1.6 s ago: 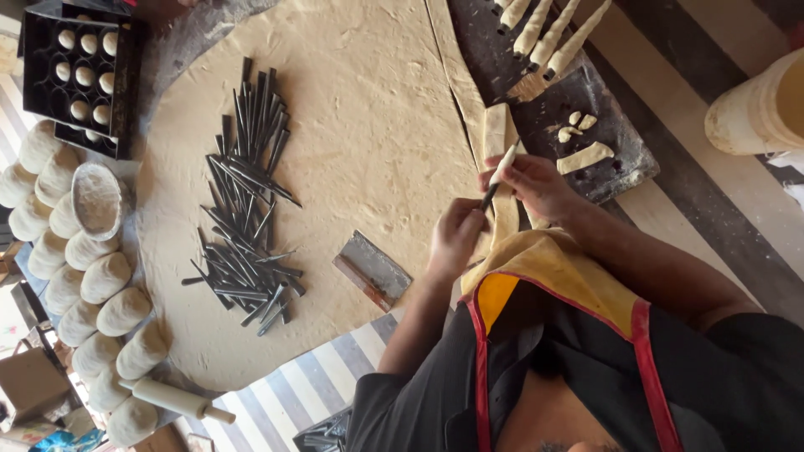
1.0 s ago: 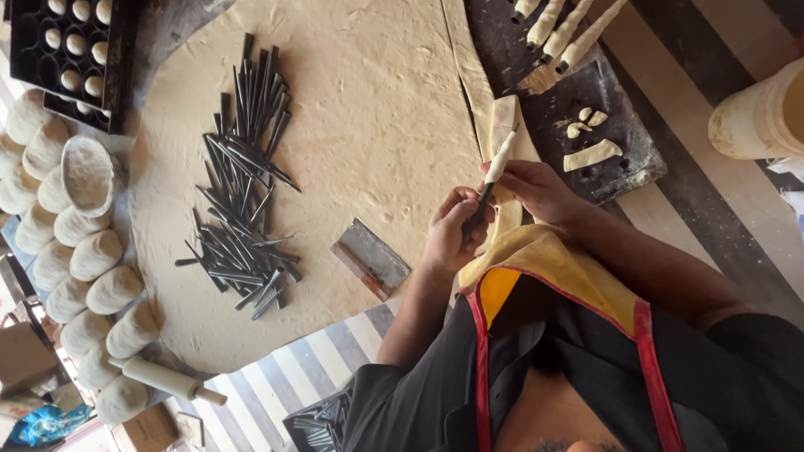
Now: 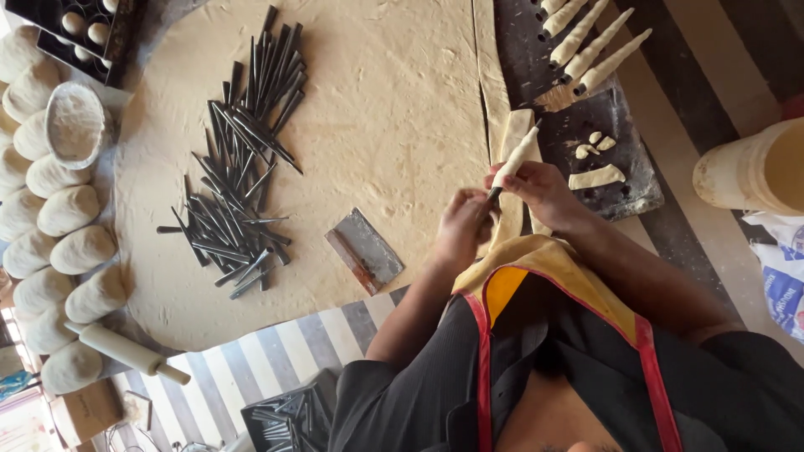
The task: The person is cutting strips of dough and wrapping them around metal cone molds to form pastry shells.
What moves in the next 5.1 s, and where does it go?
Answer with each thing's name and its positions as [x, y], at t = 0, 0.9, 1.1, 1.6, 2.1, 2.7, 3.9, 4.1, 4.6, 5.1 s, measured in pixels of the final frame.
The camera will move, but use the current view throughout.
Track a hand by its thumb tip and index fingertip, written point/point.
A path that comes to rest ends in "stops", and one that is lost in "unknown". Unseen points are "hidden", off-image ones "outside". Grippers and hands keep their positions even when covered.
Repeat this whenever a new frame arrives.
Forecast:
metal cone mold wrapped in dough: [510, 167] [532, 167] [532, 171] [532, 172] [538, 176] [539, 169] [564, 153] [565, 150] [555, 143] [548, 173]
long dough strip: [510, 211] [507, 212] [506, 214] [504, 218] [508, 217] [507, 215] [507, 154] [504, 159] [497, 159] [502, 167]
left hand: [483, 202]/[479, 198] [469, 190]/[475, 190] [467, 189]/[476, 190] [470, 192]/[476, 190] [476, 193]/[478, 189] [477, 189]/[479, 184] [509, 188]/[512, 184] [513, 194]/[509, 186] [513, 192]/[505, 183] [538, 203]/[509, 178]
right hand: [504, 182]/[492, 173] [504, 186]/[498, 169] [504, 189]/[498, 169] [496, 194]/[494, 175] [501, 195]/[497, 175] [501, 193]/[499, 174] [532, 193]/[516, 174] [531, 192]/[518, 174] [525, 189]/[511, 171] [521, 210]/[509, 200]

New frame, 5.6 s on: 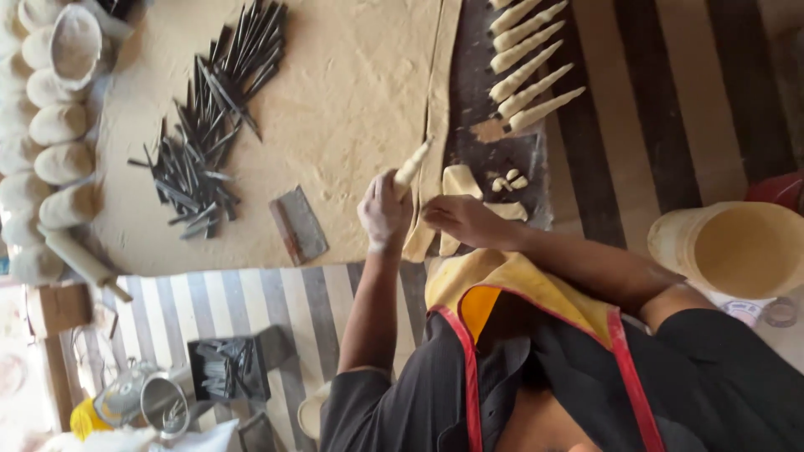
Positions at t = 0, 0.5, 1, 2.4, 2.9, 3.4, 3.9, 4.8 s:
metal cone mold wrapped in dough: [410, 169] [575, 144] [556, 137] stops
metal cone mold wrapped in dough: hidden hidden hidden [257, 195] [406, 210] [417, 213] [424, 204] [441, 197]
long dough strip: [459, 186] [469, 197] [469, 197] [468, 198] [440, 188] [429, 193] [442, 224] [449, 230]
left hand: [405, 183]/[401, 171] [558, 169]/[552, 143] [508, 166]/[504, 147] [239, 186]/[246, 186] [383, 230]/[389, 205] [403, 231]/[401, 216] [394, 224]/[411, 223] [410, 219]/[408, 215]
right hand: [430, 219]/[427, 211] [536, 191]/[533, 178] [553, 202]/[550, 189] [485, 173]/[482, 166] [449, 187]/[448, 180] [438, 199]/[434, 194] [443, 187]/[435, 178] [450, 199]/[441, 186]

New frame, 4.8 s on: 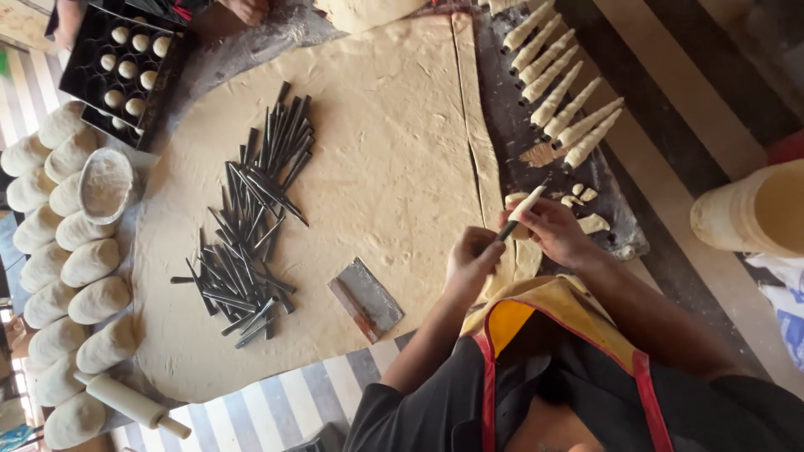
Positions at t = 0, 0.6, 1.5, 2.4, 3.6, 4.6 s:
metal cone mold wrapped in dough: [519, 215] [521, 221] [542, 208] [536, 203] [546, 217] [529, 200]
long dough strip: [526, 249] [534, 250] [523, 246] [521, 257] [514, 268] [507, 263]
left hand: [496, 243]/[491, 240] [493, 234]/[496, 236] [493, 228]/[499, 224] [487, 235]/[489, 231] stops
right hand: [526, 215]/[510, 207] [529, 212]/[514, 202] [528, 217]/[521, 200] [514, 230]/[507, 214] [507, 238]/[502, 215] [507, 231]/[495, 220]

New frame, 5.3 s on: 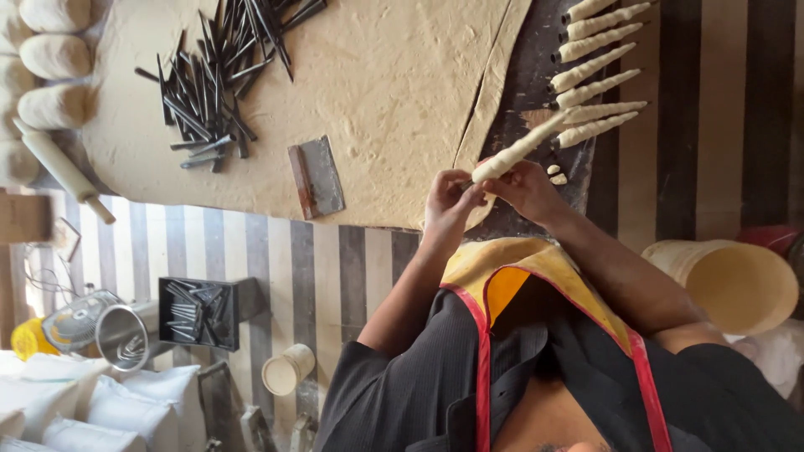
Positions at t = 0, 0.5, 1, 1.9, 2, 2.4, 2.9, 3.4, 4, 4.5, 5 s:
metal cone mold wrapped in dough: [518, 151] [521, 154] [513, 149] [616, 160] [630, 153] [613, 132] stops
metal cone mold wrapped in dough: hidden hidden hidden hidden hidden hidden hidden hidden hidden [478, 153] [496, 154]
long dough strip: [479, 211] [487, 210] [505, 219] [555, 180] [555, 180] [555, 180] [509, 181] [515, 144] [504, 148] [489, 133] [501, 156]
left hand: [473, 185]/[470, 180] [479, 189]/[472, 185] [510, 182]/[499, 164] [586, 183]/[586, 153] [598, 174]/[602, 150] [549, 156]/[546, 137] [424, 209]/[422, 205] [332, 110]/[330, 105] [292, 49]/[292, 46] [447, 168]/[459, 150] [476, 166]/[480, 151]
right hand: [491, 183]/[481, 167] [493, 191]/[486, 183] [501, 198]/[496, 183] [570, 190]/[564, 184] [588, 190]/[593, 180] [569, 200]/[571, 191] [526, 161]/[529, 162] [568, 136]/[559, 133] [572, 166]/[570, 161] [529, 134]/[524, 132] [520, 143]/[513, 141]

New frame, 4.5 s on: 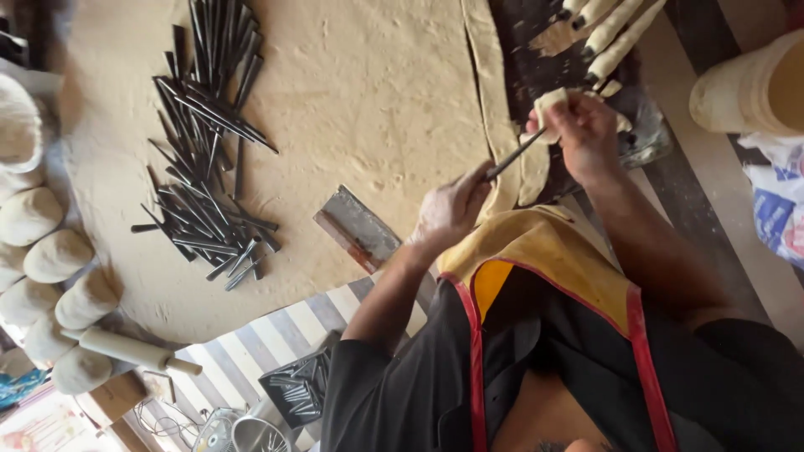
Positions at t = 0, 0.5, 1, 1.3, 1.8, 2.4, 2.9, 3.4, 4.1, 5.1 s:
metal cone mold wrapped in dough: [511, 157] [534, 151] [527, 164] [522, 161] [522, 146] [518, 132] [522, 122] [536, 110] [550, 118] [567, 123]
long dough strip: [538, 157] [572, 183] [557, 186] [550, 192] [549, 202] [538, 187] [534, 191] [540, 189] [528, 188] [527, 196]
left hand: [488, 190]/[488, 163] [521, 176]/[517, 158] [509, 189]/[513, 176] [500, 183]/[506, 168] [497, 172]/[506, 156] [497, 160]/[498, 154] [471, 142]/[483, 142] [478, 143]/[484, 144] [486, 142]/[493, 139] [495, 151]/[494, 145]
right hand: [556, 107]/[547, 104] [554, 123]/[543, 124] [540, 112]/[524, 114] [538, 109]/[517, 106] [539, 118]/[518, 103] [536, 111]/[519, 105] [532, 109]/[524, 92] [528, 126]/[520, 108] [536, 132]/[528, 111] [529, 146]/[521, 126]

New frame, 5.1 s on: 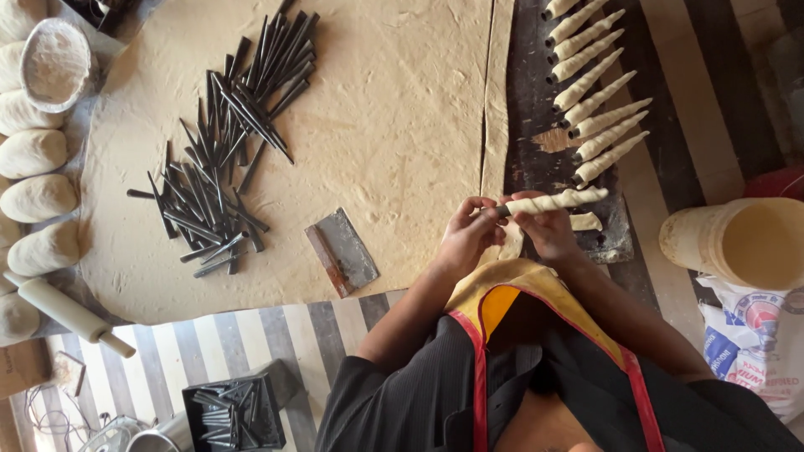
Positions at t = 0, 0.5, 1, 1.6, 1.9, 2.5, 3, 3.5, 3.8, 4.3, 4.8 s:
metal cone mold wrapped in dough: [550, 203] [534, 202] [540, 197] [532, 184] [536, 193] [529, 183] [521, 184] [529, 209] [521, 205] [519, 207] [508, 199]
left hand: [489, 211]/[489, 207] [490, 212]/[488, 209] [489, 211]/[488, 210] [486, 214]/[484, 211] [484, 215]/[482, 211] [501, 220]/[495, 216] [493, 230]/[491, 229] [525, 236]/[502, 212] [485, 217]/[479, 211] [522, 223]/[508, 209] [518, 222]/[504, 215]
right hand: [517, 215]/[513, 198] [510, 217]/[506, 199] [512, 213]/[502, 198] [503, 217]/[499, 205] [503, 215]/[497, 203] [515, 215]/[507, 207] [513, 223]/[503, 216] [504, 241]/[496, 231] [502, 242]/[493, 241] [515, 237]/[502, 236] [552, 212]/[551, 202]

